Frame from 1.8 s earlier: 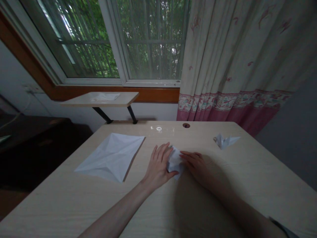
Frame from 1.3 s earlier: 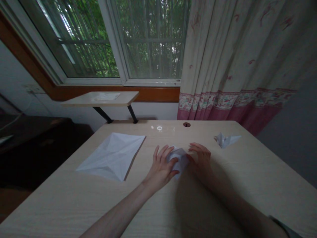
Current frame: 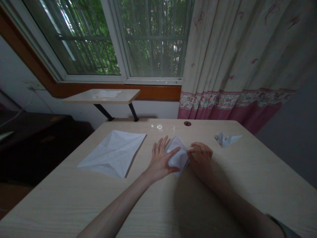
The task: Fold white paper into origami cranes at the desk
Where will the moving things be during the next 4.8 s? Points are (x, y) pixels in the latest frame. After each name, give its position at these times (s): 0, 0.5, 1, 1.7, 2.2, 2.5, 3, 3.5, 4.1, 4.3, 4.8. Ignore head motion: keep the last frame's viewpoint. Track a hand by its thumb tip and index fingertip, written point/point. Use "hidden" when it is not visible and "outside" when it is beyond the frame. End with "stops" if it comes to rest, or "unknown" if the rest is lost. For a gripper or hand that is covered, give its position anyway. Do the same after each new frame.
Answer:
right hand: (190, 151)/(190, 153) (189, 151)/(188, 152) (194, 151)/(189, 148) (187, 153)/(186, 150) (185, 155)/(182, 150) (185, 156)/(181, 151) (184, 158)/(179, 151) (184, 158)/(181, 148) stops

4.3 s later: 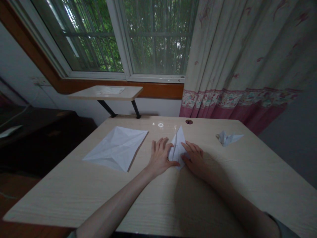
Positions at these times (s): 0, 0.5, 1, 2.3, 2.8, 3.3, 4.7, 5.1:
partly folded white origami paper: (178, 148) (179, 149) (179, 149) (179, 155) (179, 160) stops
left hand: (179, 165)/(173, 147) (175, 157)/(177, 149) (175, 158)/(177, 145) (175, 156)/(178, 151) (176, 156)/(177, 157) (175, 159)/(176, 156) (170, 156)/(176, 153) (169, 157)/(176, 152)
right hand: (185, 155)/(182, 145) (185, 155)/(181, 144) (186, 154)/(185, 141) (185, 156)/(180, 153) (185, 157)/(181, 158) (186, 156)/(182, 156) (186, 161)/(180, 154) (183, 164)/(179, 153)

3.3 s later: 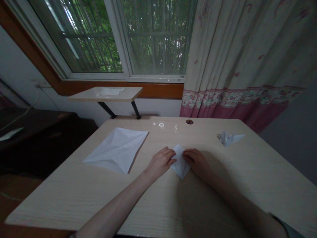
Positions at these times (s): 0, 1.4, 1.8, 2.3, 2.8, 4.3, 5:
left hand: (176, 159)/(177, 156) (171, 156)/(177, 154) (169, 158)/(177, 153) (171, 160)/(177, 153) (172, 158)/(177, 153) (171, 154)/(175, 153) (175, 159)/(180, 156)
right hand: (187, 156)/(182, 156) (187, 162)/(181, 154) (184, 165)/(180, 154) (191, 162)/(183, 151) (188, 160)/(183, 151) (190, 155)/(186, 154) (186, 158)/(180, 153)

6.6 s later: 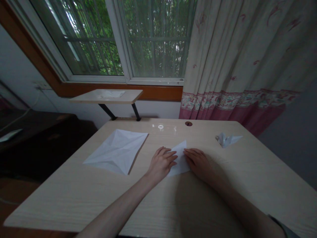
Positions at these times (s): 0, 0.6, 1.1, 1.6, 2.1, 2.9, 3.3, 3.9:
left hand: (175, 162)/(178, 158) (168, 159)/(175, 156) (174, 162)/(178, 158) (175, 161)/(176, 158) (174, 160)/(176, 160) (174, 162)/(175, 164) (175, 161)/(174, 164) (177, 161)/(175, 162)
right hand: (188, 158)/(182, 153) (191, 158)/(183, 156) (190, 159)/(181, 154) (187, 161)/(179, 155) (186, 161)/(181, 159) (185, 161)/(184, 162) (185, 160)/(183, 161) (185, 160)/(183, 160)

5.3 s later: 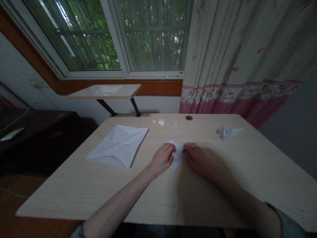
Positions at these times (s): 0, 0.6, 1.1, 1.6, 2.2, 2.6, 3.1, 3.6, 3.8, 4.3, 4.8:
partly folded white origami paper: (177, 153) (178, 151) (176, 151) (175, 148) (178, 148) (178, 149) (178, 149) (179, 149) (179, 149) (179, 148) (180, 146)
left hand: (169, 157)/(176, 154) (175, 155)/(180, 155) (177, 156)/(181, 155) (169, 154)/(179, 152) (176, 154)/(177, 149) (175, 153)/(176, 144) (174, 154)/(176, 151) (173, 152)/(176, 151) (174, 151)/(176, 151) (180, 161)/(179, 152) (175, 157)/(178, 153)
right hand: (193, 157)/(184, 153) (191, 152)/(182, 148) (191, 155)/(179, 149) (191, 155)/(180, 153) (189, 156)/(181, 155) (189, 157)/(182, 157) (189, 157)/(182, 159) (189, 154)/(179, 147) (189, 155)/(179, 149) stops

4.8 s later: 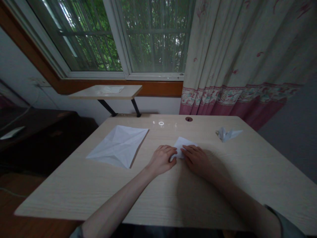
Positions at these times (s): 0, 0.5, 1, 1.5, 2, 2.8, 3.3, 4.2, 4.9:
right hand: (187, 157)/(180, 151) (186, 157)/(182, 153) (184, 156)/(182, 156) (185, 154)/(184, 156) (185, 154)/(183, 156) (185, 154)/(183, 154) (184, 152)/(184, 153) (190, 152)/(186, 152) (188, 157)/(180, 156)

